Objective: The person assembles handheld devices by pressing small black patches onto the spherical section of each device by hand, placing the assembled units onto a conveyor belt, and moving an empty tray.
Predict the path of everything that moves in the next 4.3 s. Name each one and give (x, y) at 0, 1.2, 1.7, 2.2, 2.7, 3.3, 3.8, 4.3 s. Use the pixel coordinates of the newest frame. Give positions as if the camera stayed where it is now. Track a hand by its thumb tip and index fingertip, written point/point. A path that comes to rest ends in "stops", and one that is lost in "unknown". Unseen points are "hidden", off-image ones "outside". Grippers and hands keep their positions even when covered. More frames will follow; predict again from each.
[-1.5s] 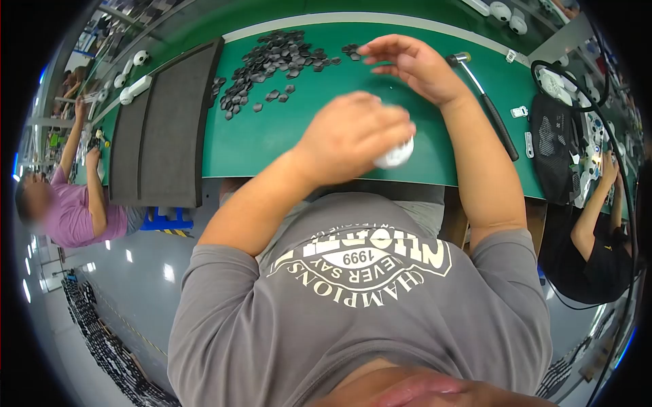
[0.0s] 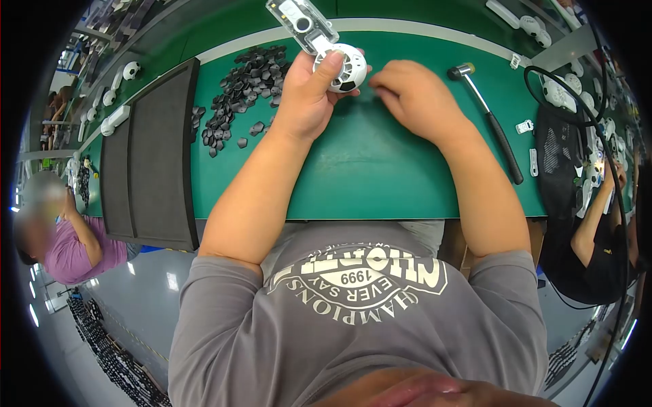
white handheld fan with soccer-ball head: (322, 46) (337, 57) (343, 62) (277, 48) (338, 56) (370, 76) (380, 82) (290, 52)
small black pentagon patch: hidden hidden hidden (337, 68) (390, 95) (379, 96) hidden hidden
left hand: (338, 49)/(347, 47) (361, 75)/(351, 50) (340, 63)/(346, 47) (251, 42)/(280, 34) (349, 65)/(350, 49) (384, 106)/(379, 75) (388, 129)/(387, 84) (274, 36)/(299, 37)
right hand: (381, 93)/(378, 86) (363, 90)/(357, 70) (358, 89)/(346, 58) (344, 76)/(349, 68) (401, 101)/(406, 105) (382, 96)/(390, 98) (377, 111)/(366, 92) (372, 56)/(378, 46)

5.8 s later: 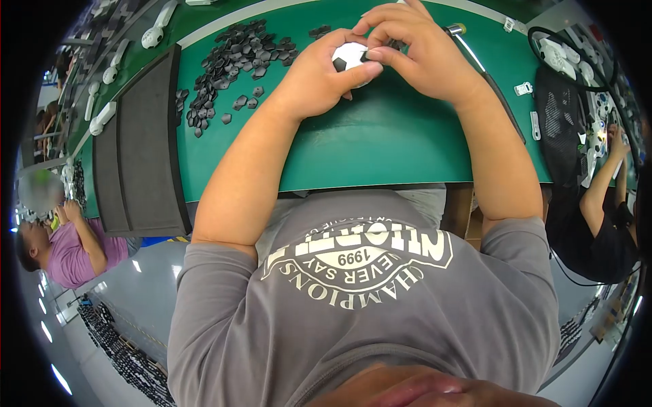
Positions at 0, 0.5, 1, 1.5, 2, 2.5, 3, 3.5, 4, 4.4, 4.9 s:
white handheld fan with soccer-ball head: (359, 55) (375, 35) (363, 23) outside stops
white handheld fan with soccer-ball head: (102, 119) (102, 119) (102, 119) (102, 119) (102, 119) (102, 129) (87, 149) (333, 67) (331, 69) (333, 76) (299, 59)
small black pentagon patch: hidden hidden hidden hidden hidden hidden (317, 38) (338, 36) (369, 34) (354, 40) hidden
left hand: (380, 73)/(369, 52) (370, 65)/(359, 33) (365, 29)/(357, 20) (326, 4)/outside (125, 94)/(110, 95) (103, 123)/(97, 130) (80, 151)/(89, 132) (330, 21)/(347, 31) (323, 27)/(349, 34) (325, 27)/(353, 36) (295, 17)/(317, 19)
right hand: (380, 57)/(381, 50) (360, 61)/(339, 18) (351, 35)/(343, 22) (359, 47)/(357, 32) (318, 48)/(320, 27) (316, 44)/(319, 33) (322, 43)/(336, 37) (384, 22)/(387, 22) (376, 38)/(382, 32) (350, 40)/(342, 26) (331, 37)/(321, 23)

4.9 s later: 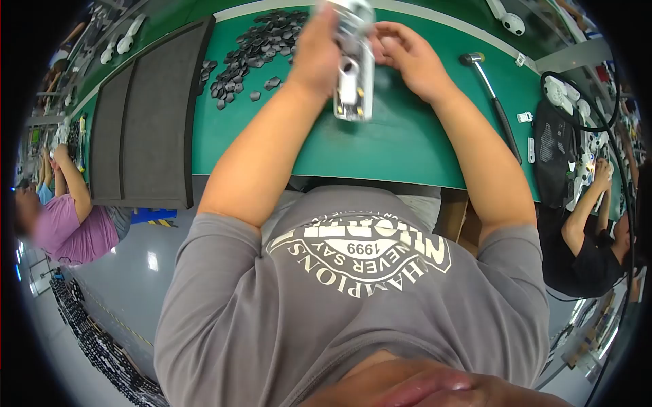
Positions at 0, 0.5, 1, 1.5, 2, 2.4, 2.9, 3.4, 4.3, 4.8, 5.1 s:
white handheld fan with soccer-ball head: (352, 56) (324, 45) (342, 59) (386, 83) (379, 85) (383, 94) (370, 89) (384, 98) (370, 96) stops
left hand: (367, 19)/(376, 26) outside/(325, 7) (342, 12)/(356, 26) (426, 66)/(413, 54) (417, 87)/(402, 67) (419, 106)/(404, 77) (415, 62)/(393, 44) (408, 95)/(405, 55) (335, 148)/(341, 87) (219, 390)/(208, 339) (262, 311)/(263, 296)
right hand: (381, 44)/(371, 29) (353, 44)/(355, 37) (395, 77)/(397, 72) (433, 46)/(431, 39) (413, 66)/(421, 69) (414, 85)/(421, 80) (393, 69)/(396, 72) unknown

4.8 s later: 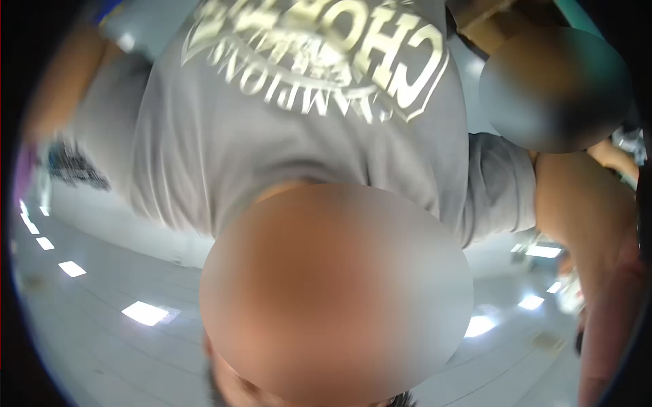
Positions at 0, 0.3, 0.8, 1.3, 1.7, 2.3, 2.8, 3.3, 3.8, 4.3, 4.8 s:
left hand: (88, 263)/(78, 169) (72, 121)/(128, 53) unknown
right hand: (565, 252)/(544, 204) (614, 228)/(583, 196) outside (443, 382)/outside (436, 375)/outside (425, 363)/(418, 400) (398, 338)/(390, 374) (392, 375)/(391, 347) unknown

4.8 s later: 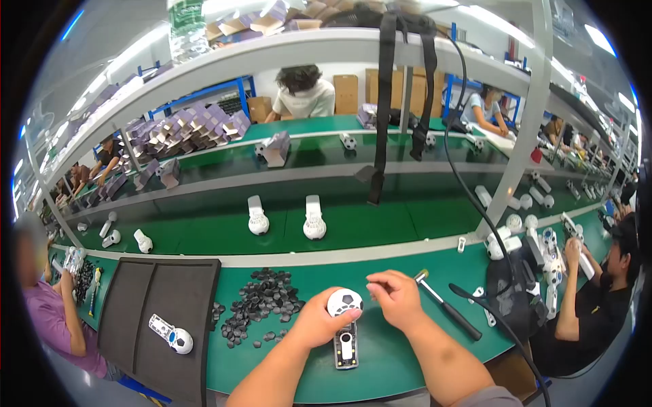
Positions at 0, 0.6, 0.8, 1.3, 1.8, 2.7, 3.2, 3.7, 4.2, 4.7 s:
white handheld fan with soccer-ball head: (345, 323) (326, 281) (329, 284) (334, 286) (294, 273) (300, 266) (304, 268) (353, 290) (357, 308) (309, 287)
small black pentagon patch: hidden (367, 302) (357, 312) hidden hidden hidden hidden hidden hidden hidden
small black pentagon patch: (333, 293) (333, 293) (333, 293) (333, 293) (333, 293) (352, 307) (352, 307) (357, 299) hidden hidden
left hand: (351, 303)/(347, 297) (335, 295)/(342, 285) (344, 300)/(338, 279) (349, 310)/(339, 283) (317, 285)/(310, 269) (316, 278)/(317, 269) (312, 278)/(318, 271) (357, 308)/(352, 287) (359, 319)/(357, 297) (341, 298)/(330, 281)
right hand: (372, 282)/(373, 283) (369, 304)/(377, 303) (356, 311)/(363, 310) (353, 318)/(361, 308) (347, 290)/(354, 289) (362, 308)/(361, 305) (355, 311)/(354, 305) (358, 298)/(355, 297) (350, 317)/(338, 293) (340, 289)/(334, 278)

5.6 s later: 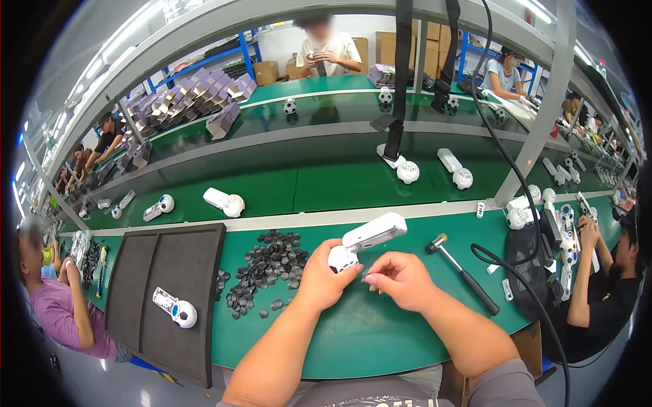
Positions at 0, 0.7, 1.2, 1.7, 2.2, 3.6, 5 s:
white handheld fan with soccer-ball head: (360, 244) (374, 283) (375, 273) (372, 251) (387, 270) (418, 177) (418, 177)
white handheld fan with soccer-ball head: (176, 308) (176, 308) (176, 308) (176, 308) (176, 308) (174, 307) (376, 304)
white handheld fan with soccer-ball head: (160, 208) (160, 208) (160, 208) (160, 208) (160, 208) (160, 208) (246, 195)
left hand: (360, 267)/(346, 246) (377, 296)/(371, 271) (382, 295)/(374, 275) (367, 277)/(359, 255) (378, 289)/(371, 265) (187, 317)/(168, 300) (240, 212)/(235, 194)
right hand: (370, 281)/(373, 277) (381, 274)/(383, 270) (379, 285)/(379, 278) (377, 269)/(404, 222) (364, 289)/(357, 249) (312, 285)/(318, 272) (386, 241)/(391, 238)

